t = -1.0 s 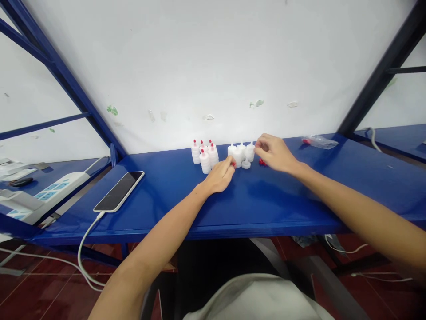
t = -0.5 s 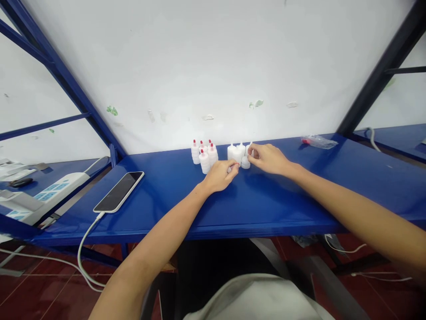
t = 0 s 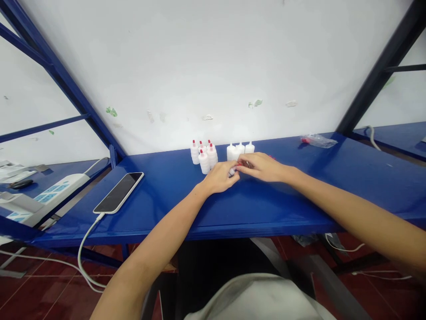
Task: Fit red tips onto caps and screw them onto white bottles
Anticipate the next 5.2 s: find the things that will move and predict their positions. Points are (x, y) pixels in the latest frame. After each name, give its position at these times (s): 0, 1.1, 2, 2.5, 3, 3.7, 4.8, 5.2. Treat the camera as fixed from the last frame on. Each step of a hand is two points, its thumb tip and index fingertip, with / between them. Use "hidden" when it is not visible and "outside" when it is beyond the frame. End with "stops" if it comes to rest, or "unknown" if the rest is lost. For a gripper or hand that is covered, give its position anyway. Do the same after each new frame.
left hand: (237, 173)/(239, 174) (237, 170)/(237, 173) (239, 167)/(235, 168) (231, 166)/(229, 175) (238, 173)/(241, 173) (236, 173)/(235, 177) (239, 176)/(242, 167) (233, 167)/(237, 167)
right hand: (238, 169)/(243, 170) (265, 167)/(267, 168) (248, 154)/(254, 160) (250, 153)/(254, 159) (237, 170)/(243, 173) (262, 171)/(268, 173) (239, 172)/(247, 176) (254, 145)/(259, 151)

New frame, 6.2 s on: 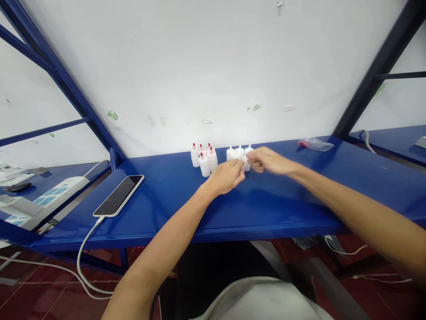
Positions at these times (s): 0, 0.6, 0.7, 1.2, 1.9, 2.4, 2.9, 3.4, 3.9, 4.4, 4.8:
white plastic bottle: (240, 165) (238, 158) stops
white plastic bottle: (205, 166) (205, 166) (205, 166) (205, 166) (206, 165) (222, 172) (237, 171) stops
white nozzle cap: (246, 161) (239, 148) (239, 148) (238, 149) (235, 152) (235, 152) hidden hidden hidden hidden hidden
white nozzle cap: (203, 158) (203, 158) (203, 158) (203, 158) (203, 158) (223, 169) (240, 170) stops
left hand: (242, 170)/(241, 173) (250, 144)/(248, 147) (251, 144)/(247, 147) (248, 150)/(243, 149) (206, 156)/(201, 152) (230, 174)/(229, 171) (245, 173)/(245, 175) (244, 177)/(241, 171) stops
right hand: (249, 152)/(263, 160) (270, 170)/(274, 171) (269, 170)/(275, 171) (259, 160)/(268, 165) (247, 169)/(245, 171) (246, 163)/(259, 169) (239, 164)/(249, 171) (257, 147)/(262, 150) (271, 153)/(266, 154) (274, 159)/(271, 160) (254, 153)/(258, 160)

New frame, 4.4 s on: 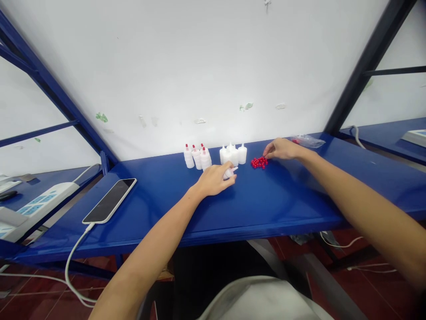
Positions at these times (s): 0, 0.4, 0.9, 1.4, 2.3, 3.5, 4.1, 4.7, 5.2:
white plastic bottle: (228, 173) (229, 173) (225, 170) (223, 170) (225, 170) (226, 170) (221, 167) (229, 169) (226, 171)
white nozzle cap: (232, 171) (232, 170) (233, 165) (241, 169) stops
left hand: (235, 177)/(233, 170) (236, 177)/(234, 170) (237, 174)/(231, 169) (226, 172)/(227, 175) (228, 172)/(230, 170) (237, 171)/(230, 172) (224, 166)/(226, 173) (233, 173)/(236, 171) (233, 172)/(227, 177)
right hand: (267, 158)/(265, 158) (246, 152)/(251, 159) (237, 161)/(245, 168) (238, 167)/(242, 161) (245, 153)/(256, 161) (242, 159)/(243, 161) (241, 161)/(243, 164) (238, 160)/(246, 170) (259, 170)/(261, 173)

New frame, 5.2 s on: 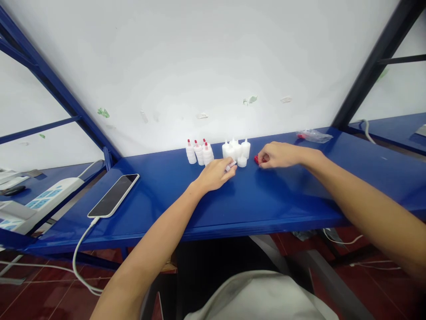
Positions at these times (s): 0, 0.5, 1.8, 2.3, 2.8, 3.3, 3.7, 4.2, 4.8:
left hand: (236, 167)/(230, 173) (237, 168)/(233, 171) (227, 165)/(226, 175) (227, 167)/(226, 177) (228, 167)/(227, 177) (229, 167)/(225, 177) (240, 172)/(237, 173) (237, 169)/(238, 171) (234, 168)/(231, 174)
right hand: (262, 166)/(264, 168) (259, 160)/(264, 163) (256, 158)/(261, 158) (263, 166)/(264, 166) (263, 161)/(264, 164) (269, 165)/(270, 164) (247, 164)/(254, 164) (237, 159)/(246, 168) (273, 164)/(272, 165)

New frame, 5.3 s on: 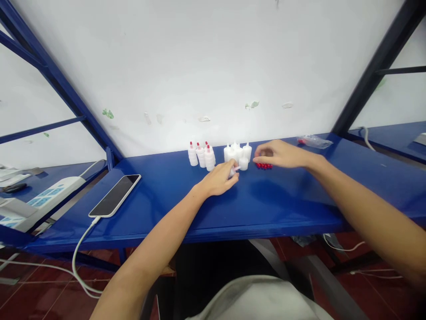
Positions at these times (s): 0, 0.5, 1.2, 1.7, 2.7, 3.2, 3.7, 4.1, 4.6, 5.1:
white plastic bottle: (232, 172) (227, 166) (230, 173) (234, 169) (233, 166) (241, 161) stops
white plastic bottle: (210, 160) (210, 160) (210, 160) (210, 160) (210, 160) (209, 160) (208, 161) (218, 168) (227, 167) (229, 174)
white nozzle cap: (244, 164) (244, 164) (244, 164) (244, 164) (244, 164) (244, 149) stops
left hand: (238, 175)/(238, 172) (230, 169)/(233, 168) (238, 175)/(238, 175) (243, 172)/(241, 171) (239, 170)/(239, 165) (219, 151)/(217, 150) (213, 153)/(206, 152) (223, 162)/(217, 161) (234, 170)/(235, 169) (235, 176)/(234, 171)
right hand: (254, 163)/(257, 165) (250, 145)/(250, 150) (234, 172)/(240, 172) (238, 162)/(247, 170) (262, 158)/(266, 159) (242, 143)/(248, 148) (243, 150)/(250, 154) (240, 149)/(251, 153) (246, 171)/(246, 174) (235, 172)/(241, 176)

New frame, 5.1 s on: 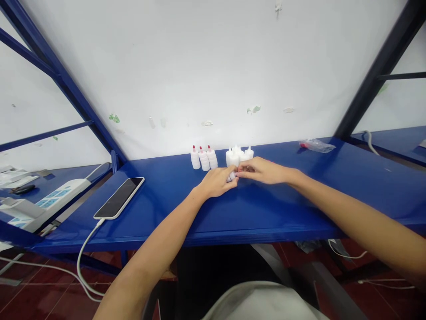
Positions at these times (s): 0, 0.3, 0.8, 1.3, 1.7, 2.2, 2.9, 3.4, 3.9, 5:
right hand: (238, 176)/(243, 179) (249, 156)/(258, 166) (282, 166)/(283, 166) (282, 168)/(279, 168) (282, 168)/(277, 167) (281, 167)/(278, 168) (276, 168)/(281, 170) (277, 169)/(278, 170) (280, 165)/(281, 168) (282, 171)/(286, 173)

